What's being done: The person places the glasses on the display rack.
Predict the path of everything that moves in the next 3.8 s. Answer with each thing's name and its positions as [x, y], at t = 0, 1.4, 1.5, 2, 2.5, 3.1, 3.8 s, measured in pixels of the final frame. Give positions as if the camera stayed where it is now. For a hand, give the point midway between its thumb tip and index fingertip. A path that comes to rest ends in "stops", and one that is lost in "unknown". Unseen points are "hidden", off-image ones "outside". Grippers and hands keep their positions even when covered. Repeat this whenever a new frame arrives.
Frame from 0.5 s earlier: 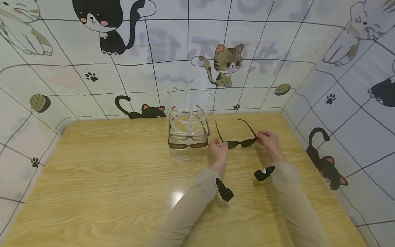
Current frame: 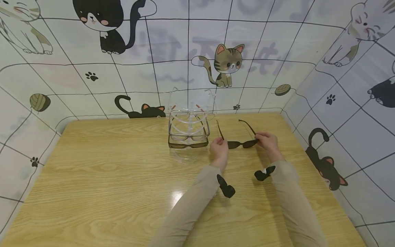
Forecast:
black sunglasses: [241, 143] [247, 156] [245, 157] [237, 162] [227, 167] [210, 168] [197, 150]
left hand: [226, 139] [228, 145] [226, 146] [216, 151] [205, 159] [186, 164] [172, 143]
right hand: [257, 134] [272, 147] [270, 148] [264, 151] [254, 155] [236, 154] [225, 139]

